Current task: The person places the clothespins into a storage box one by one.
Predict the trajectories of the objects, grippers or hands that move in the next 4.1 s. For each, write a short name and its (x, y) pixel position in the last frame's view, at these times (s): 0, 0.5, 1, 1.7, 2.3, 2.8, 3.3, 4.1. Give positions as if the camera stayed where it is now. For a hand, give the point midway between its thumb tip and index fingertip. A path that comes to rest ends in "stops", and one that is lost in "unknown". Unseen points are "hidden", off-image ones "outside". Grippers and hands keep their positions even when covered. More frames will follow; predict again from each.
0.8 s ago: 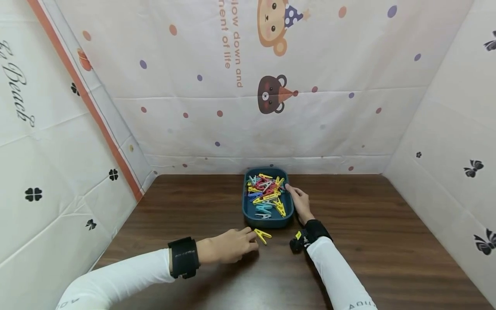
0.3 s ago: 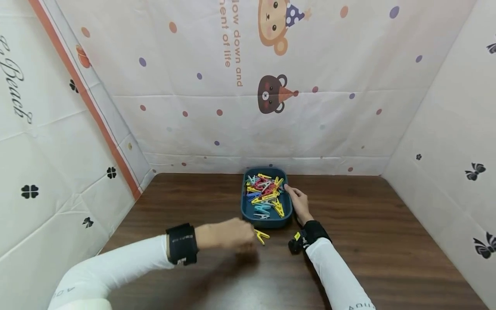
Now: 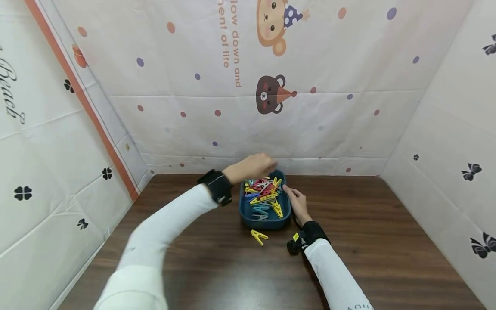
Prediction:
yellow clothespin: (258, 236) (258, 236) (258, 236) (261, 199) (262, 170) (263, 176) (263, 180) (263, 180)
left hand: (274, 175) (280, 188) (263, 239) (256, 255) (269, 178) (264, 186) unknown

